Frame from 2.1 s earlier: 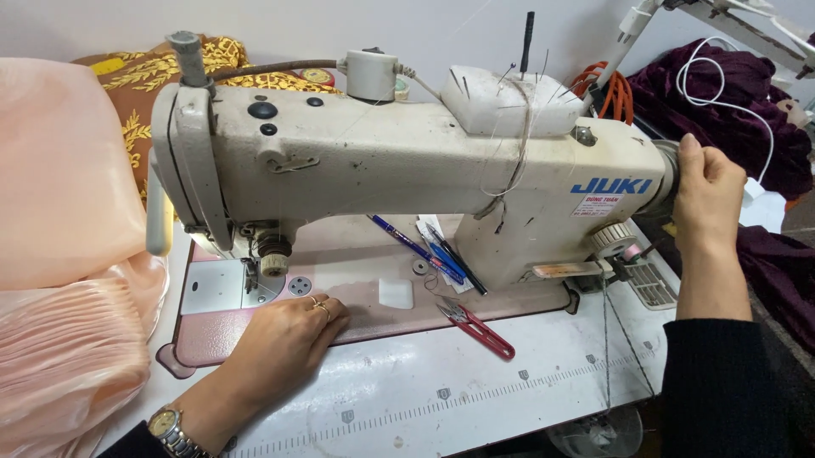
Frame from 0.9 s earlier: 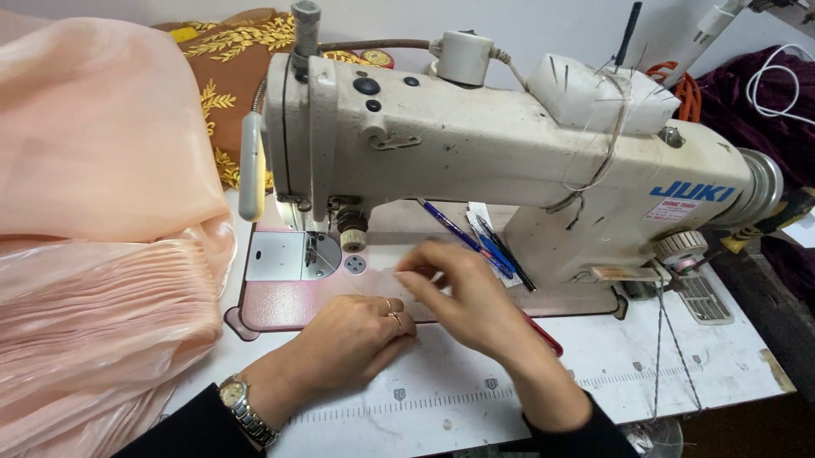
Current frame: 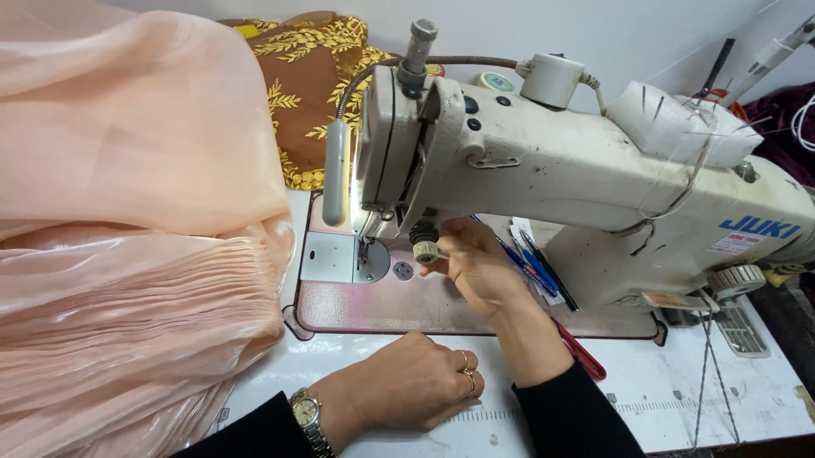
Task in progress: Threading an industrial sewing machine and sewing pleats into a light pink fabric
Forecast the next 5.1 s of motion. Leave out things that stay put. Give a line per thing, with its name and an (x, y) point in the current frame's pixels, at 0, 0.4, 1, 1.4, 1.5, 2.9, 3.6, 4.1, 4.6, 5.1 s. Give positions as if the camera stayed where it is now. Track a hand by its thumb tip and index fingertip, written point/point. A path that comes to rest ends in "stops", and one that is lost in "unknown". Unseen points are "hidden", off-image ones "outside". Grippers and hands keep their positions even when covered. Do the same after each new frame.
left hand: (478, 399)/(453, 393) (477, 398)/(454, 393) (473, 396)/(459, 388) outside/(409, 453) outside/(375, 456) unknown
right hand: (430, 235)/(432, 237) (387, 275)/(367, 273) (506, 226)/(500, 228) (400, 296)/(385, 293) (390, 302)/(375, 299) (801, 306)/(780, 298) (747, 265)/(764, 288) (729, 271)/(775, 272) (734, 271)/(767, 277) (732, 263)/(759, 282)

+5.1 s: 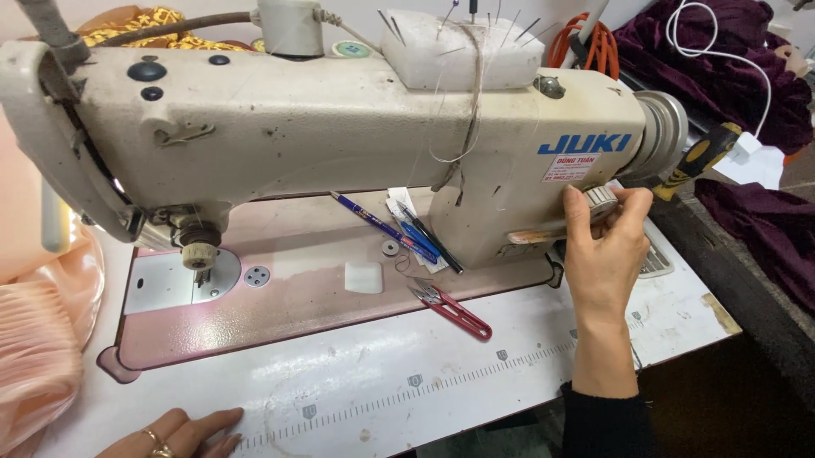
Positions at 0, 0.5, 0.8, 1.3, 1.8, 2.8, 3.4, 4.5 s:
light pink pleated fabric: (41, 305) (41, 305) (41, 305) (41, 305) (41, 305) (13, 315) outside outside
red thread snips: (453, 310) (453, 310) (453, 310) (453, 310) (453, 310) (453, 310) (440, 311) outside
white tailor's chalk: (364, 277) (364, 277) (346, 279) stops
left hand: (227, 439)/(235, 406) (230, 425)/(232, 407) (234, 437)/(229, 415) (231, 448)/(224, 434) outside outside outside outside/(19, 388)
right hand: (571, 189)/(604, 203) (418, 266)/(420, 257) (338, 291)/(329, 275) (344, 267)/(346, 245) outside (271, 410)/(275, 420) (439, 331)/(426, 289) outside

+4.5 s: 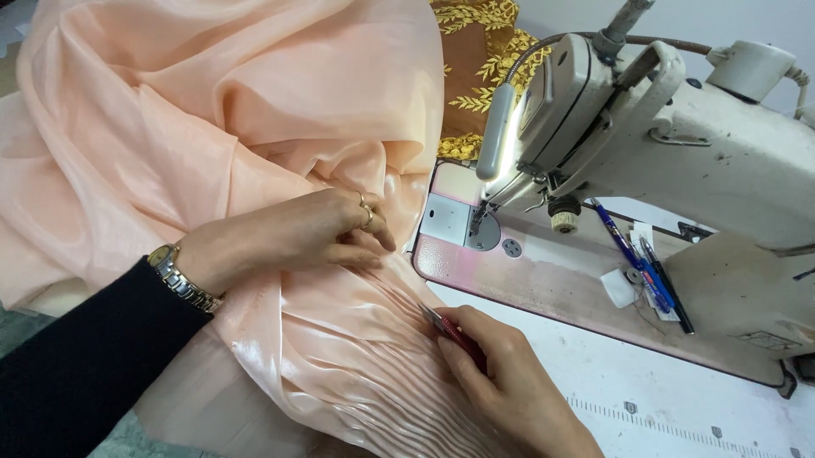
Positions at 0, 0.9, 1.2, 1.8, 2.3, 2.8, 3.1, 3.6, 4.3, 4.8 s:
light pink pleated fabric: (255, 191) (260, 196) (262, 197) (260, 201) (262, 201) (264, 201) (265, 201) (267, 204) (270, 217) (270, 219)
red thread snips: (456, 336) (463, 321) (462, 321) (460, 323) (462, 322) (464, 322) (465, 323) (464, 318) (456, 261) (459, 265)
left hand: (381, 261)/(387, 254) (382, 260)/(386, 258) (387, 253)/(379, 257) (376, 263)/(373, 256) (371, 256)/(372, 253) (389, 256)/(391, 253) (400, 251)/(402, 248) (413, 237)/(408, 243) (406, 227)/(409, 233) (406, 228)/(408, 234)
right hand: (442, 341)/(425, 330) (449, 327)/(429, 321) (449, 327)/(430, 321) (449, 328)/(428, 322) (450, 327)/(430, 322) (451, 329)/(431, 322) (450, 327)/(432, 321) (448, 321)/(432, 321) (420, 254)/(412, 254) (426, 258)/(418, 263)

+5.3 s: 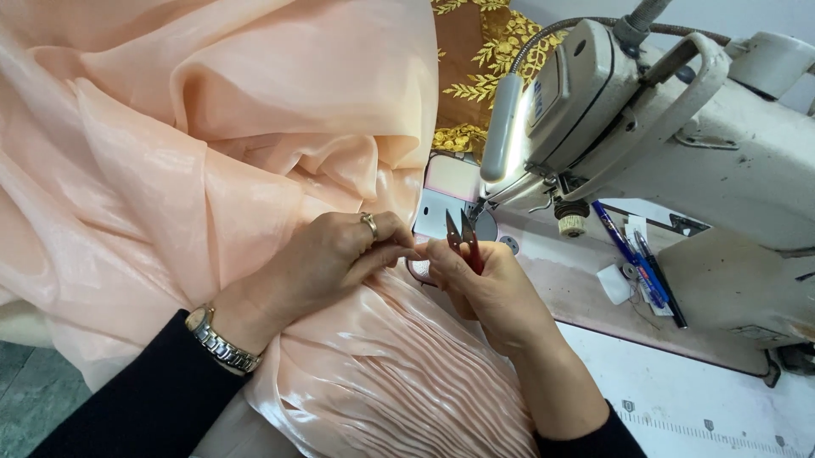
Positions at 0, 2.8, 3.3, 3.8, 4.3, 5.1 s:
light pink pleated fabric: (248, 216) hidden hidden hidden (337, 196) (264, 206)
red thread snips: (467, 247) outside outside outside (587, 323) (592, 320)
right hand: (428, 241)/(416, 263) outside outside outside (573, 330)/(577, 304) (470, 348)/(459, 332)

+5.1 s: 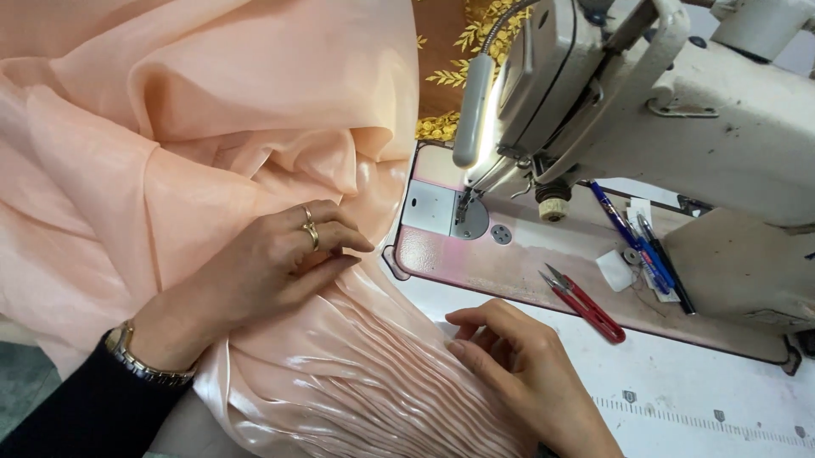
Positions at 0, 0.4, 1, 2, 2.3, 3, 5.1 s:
light pink pleated fabric: (229, 204) (203, 222) (188, 224) (196, 233) (201, 233) (206, 240) (160, 234)
left hand: (357, 260)/(368, 248) (318, 258)/(352, 240) (324, 243)/(342, 239) (356, 309)/(367, 289) (355, 299)/(365, 287) (356, 291)/(361, 284) (177, 79)/(176, 87)
right hand: (453, 342)/(444, 325) (436, 359)/(431, 352) (406, 336)/(405, 338) (406, 342)/(415, 353) (405, 342)/(414, 354) (406, 354)/(412, 349) (174, 183)/(197, 207)

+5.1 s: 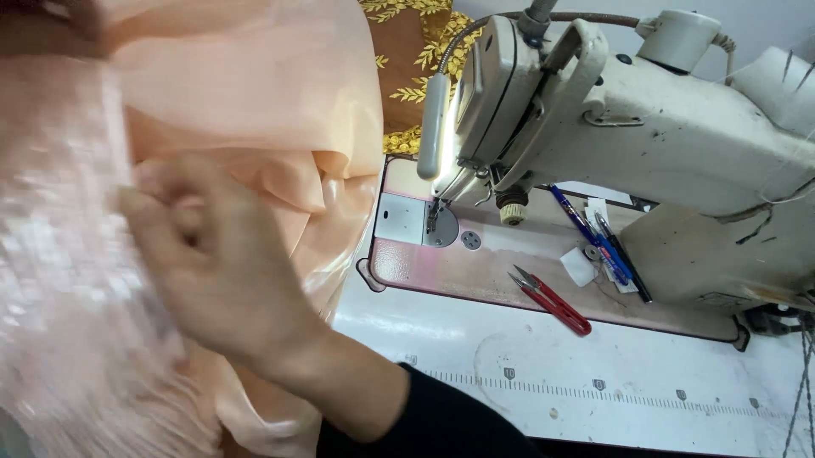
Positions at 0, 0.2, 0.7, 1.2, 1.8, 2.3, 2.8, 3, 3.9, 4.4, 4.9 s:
light pink pleated fabric: (127, 254) (230, 263) (291, 255) (304, 243) (304, 242) (300, 233) (300, 229) (302, 226) (320, 204) (329, 198) (330, 196)
left hand: (139, 103)/(139, 111) (362, 204)/(355, 202) (415, 238)/(405, 230) (416, 235)/(409, 225) (417, 237)/(409, 224) (415, 234)/(409, 223) (416, 221)/(413, 218) (416, 219)/(409, 217) (413, 194)/(406, 180) (418, 188)/(415, 164) (412, 189)/(409, 167)
right hand: (142, 203)/(165, 225) (371, 281)/(383, 300) (428, 302)/(446, 323) (428, 311)/(452, 325) (443, 313)/(422, 293) (425, 284)/(423, 279) (425, 286)/(422, 279) (424, 285)/(424, 280) (428, 257)/(428, 256) (429, 253)/(429, 252) (430, 250)/(429, 251)

